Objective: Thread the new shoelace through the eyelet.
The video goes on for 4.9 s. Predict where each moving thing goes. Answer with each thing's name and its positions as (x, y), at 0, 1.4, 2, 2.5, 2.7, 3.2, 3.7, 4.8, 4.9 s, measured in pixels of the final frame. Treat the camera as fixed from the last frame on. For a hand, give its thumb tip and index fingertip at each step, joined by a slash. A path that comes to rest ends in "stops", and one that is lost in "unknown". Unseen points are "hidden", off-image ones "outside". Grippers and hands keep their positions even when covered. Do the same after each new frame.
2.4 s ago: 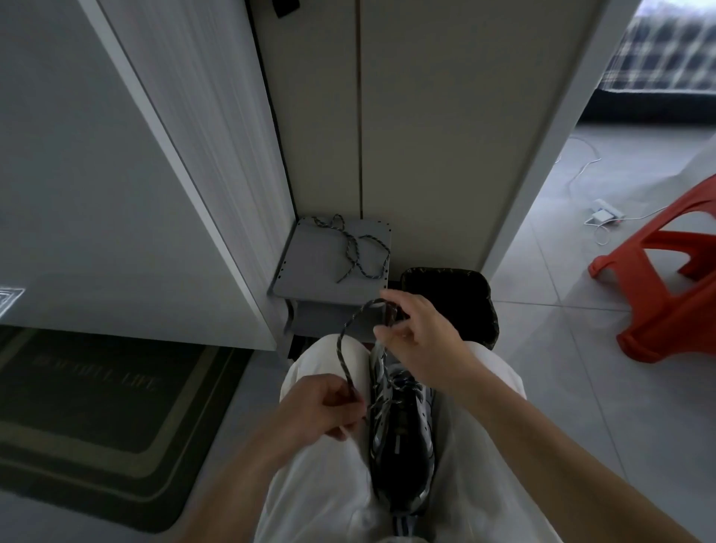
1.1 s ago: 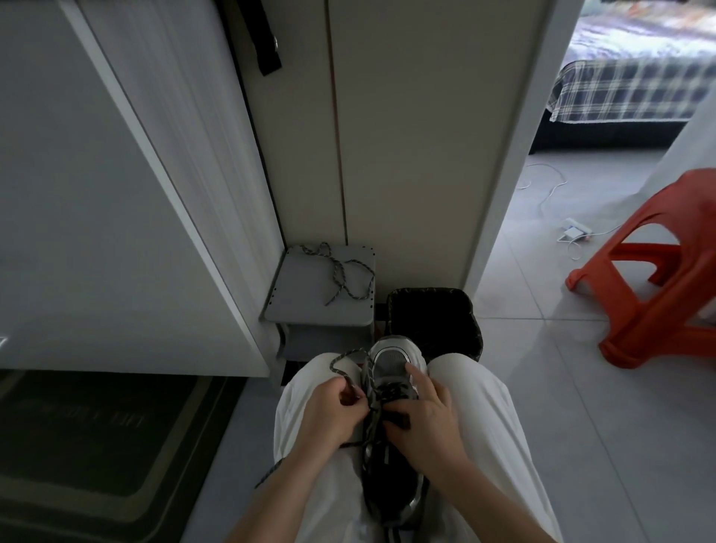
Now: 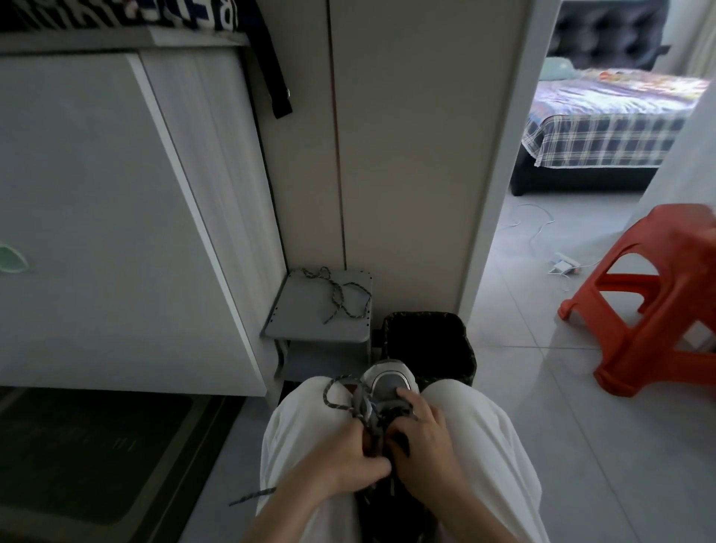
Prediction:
gray sneaker: (392, 450) (391, 439) (386, 443) (400, 434) (399, 434) (396, 434) (394, 435) (395, 426) (395, 426)
dark speckled shoelace: (369, 412) (384, 405) (378, 404) (401, 405) (401, 404) (396, 411) stops
left hand: (387, 458)/(383, 449) (376, 412)/(369, 419) (375, 413)/(366, 422) (381, 405)/(372, 423) (387, 406)/(376, 419) (382, 418)/(372, 430) (375, 437)/(374, 440) (340, 430)/(338, 416) (365, 439)/(362, 423)
right hand: (390, 438)/(386, 439) (403, 418)/(404, 420) (381, 431)/(385, 420) (439, 423)/(445, 435) (432, 432)/(444, 448) (408, 475)/(425, 464) (410, 476)/(426, 462) (467, 401)/(486, 441) (480, 394)/(485, 433)

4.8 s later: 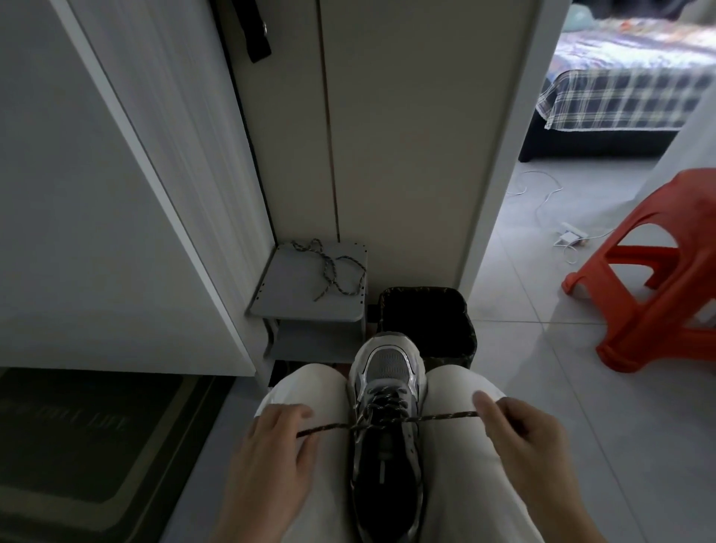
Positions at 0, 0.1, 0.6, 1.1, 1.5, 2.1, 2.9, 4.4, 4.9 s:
left hand: (326, 426)/(324, 411) (353, 439)/(351, 421) (430, 501)/(447, 487) (422, 454)/(417, 434) (421, 455)/(417, 444) (406, 437)/(405, 419) (396, 429)/(392, 437) (398, 440)/(388, 444) (350, 457)/(357, 444)
right hand: (471, 397)/(492, 444) (487, 390)/(491, 437) (473, 387)/(481, 421) (439, 449)/(417, 453) (422, 475)/(402, 454) (429, 456)/(426, 444) (411, 462)/(412, 418) (397, 467)/(411, 429) (388, 465)/(409, 430)

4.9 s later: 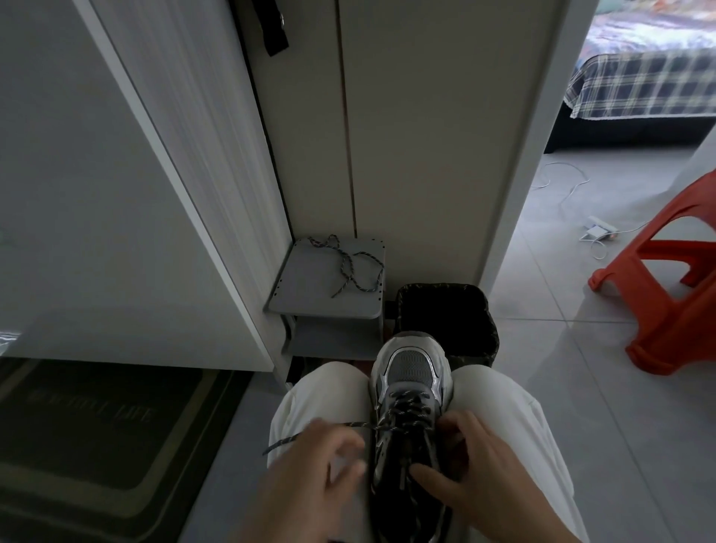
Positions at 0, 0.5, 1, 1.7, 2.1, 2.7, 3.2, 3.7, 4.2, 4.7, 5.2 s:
dark speckled shoelace: (403, 416) (385, 415) (386, 404) (381, 416) (380, 413) (383, 416) (390, 411) (412, 407) (406, 398) (415, 407) (412, 413)
left hand: (371, 459)/(378, 446) (381, 414)/(383, 416) (337, 451)/(336, 466) (354, 415)/(355, 411) (364, 430)/(364, 442) (380, 428)/(373, 441) (407, 467)/(388, 426) (384, 425)/(376, 460) (384, 416)/(381, 441) (398, 425)/(395, 425) (369, 433)/(354, 453)
right hand: (410, 469)/(432, 433) (380, 423)/(376, 418) (406, 379)/(403, 378) (377, 467)/(379, 465) (398, 483)/(402, 467) (391, 466)/(390, 459) (401, 461)/(403, 454) (510, 456)/(526, 455) (421, 413)/(428, 421) (478, 434)/(492, 463) (519, 428)/(505, 458)

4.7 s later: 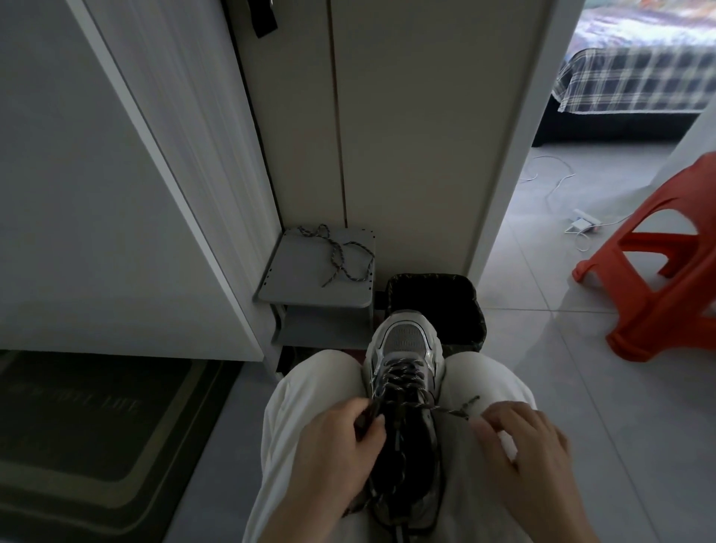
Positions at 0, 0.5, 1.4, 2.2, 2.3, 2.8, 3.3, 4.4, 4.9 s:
dark speckled shoelace: (405, 392) (401, 394) (399, 394) (406, 383) (406, 384) (406, 383) (390, 399) (384, 399) (379, 394)
left hand: (388, 409)/(385, 410) (360, 416)/(346, 436) (453, 449)/(454, 447) (426, 447)/(422, 436) (427, 445)/(424, 432) (419, 424)/(423, 426) (297, 409)/(297, 418) (359, 419)/(367, 420) (368, 411)/(369, 408)
right hand: (466, 417)/(478, 443) (505, 409)/(491, 438) (458, 412)/(457, 411) (441, 413)/(451, 430) (445, 418)/(458, 435) (415, 427)/(427, 420) (422, 426)/(432, 410) (397, 373)/(386, 375) (379, 374)/(374, 347)

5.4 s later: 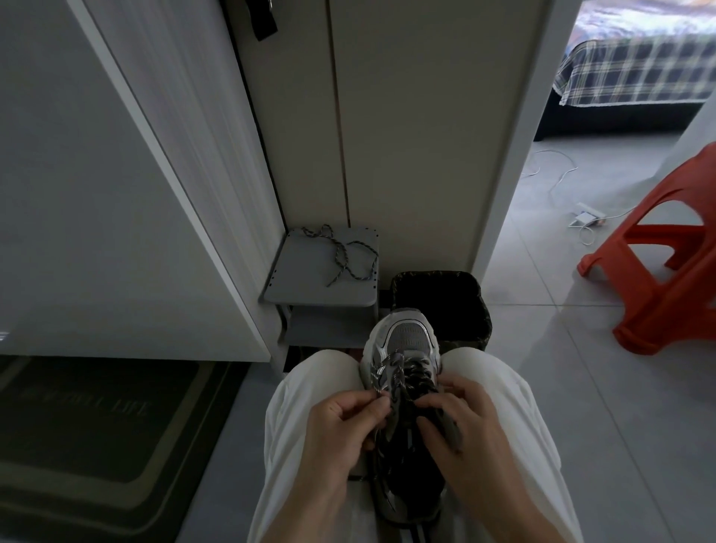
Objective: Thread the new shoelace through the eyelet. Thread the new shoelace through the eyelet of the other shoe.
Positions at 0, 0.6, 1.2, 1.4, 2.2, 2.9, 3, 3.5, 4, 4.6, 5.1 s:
gray sneaker: (405, 414) (406, 414) (411, 413) (408, 414) (409, 415) (365, 439) (369, 443) (372, 454) stops
dark speckled shoelace: (405, 389) (407, 393) (410, 397) (416, 406) (366, 431) stops
gray sneaker: hidden hidden hidden hidden hidden (434, 456) (436, 459) (435, 464) (418, 431) (425, 381) (435, 379)
left hand: (387, 401)/(391, 396) (400, 413)/(405, 408) (398, 420)/(378, 382) (398, 422)/(376, 388) (402, 418)/(385, 395) (346, 436)/(341, 435) (351, 442)/(348, 444) (361, 464)/(357, 474) (384, 385)/(376, 373) (347, 270)/(334, 275) (332, 229)/(339, 237)
right hand: (422, 426)/(417, 406) (403, 432)/(400, 414) (457, 440)/(458, 447) (517, 463)/(521, 472) (437, 466)/(450, 477) (415, 469)/(431, 478) (430, 474)/(443, 483) (449, 472)/(453, 460) (440, 426)/(437, 434) (454, 384)/(463, 391) (471, 381)/(474, 396)

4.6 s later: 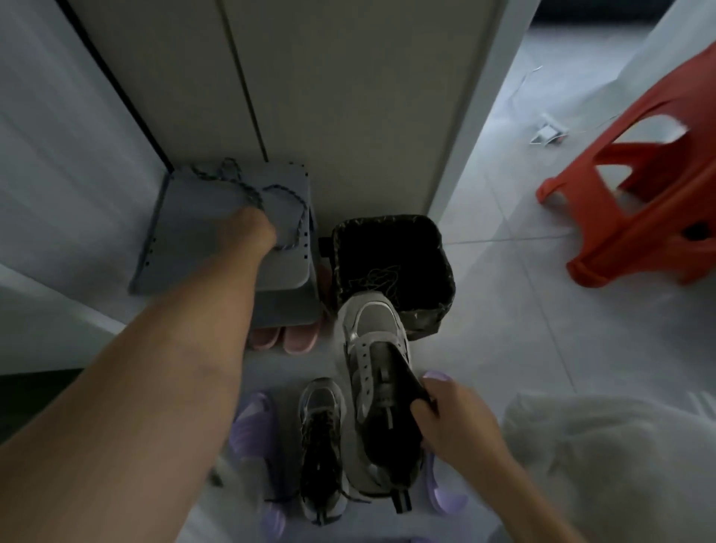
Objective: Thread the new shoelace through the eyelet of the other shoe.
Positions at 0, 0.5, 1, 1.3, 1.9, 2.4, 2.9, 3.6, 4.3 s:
gray sneaker: (380, 394) (397, 419) outside outside outside outside outside outside outside
dark speckled shoelace: (260, 199) (179, 312) hidden hidden outside outside (402, 498) (390, 419) (361, 392)
left hand: (268, 228)/(252, 236) (142, 252)/(161, 278) unknown
right hand: (419, 396)/(432, 414) (449, 427)/(453, 448) outside outside outside (582, 391)/(570, 432) (536, 455)/(479, 418) (432, 430)/(441, 447) (405, 410)/(417, 422)

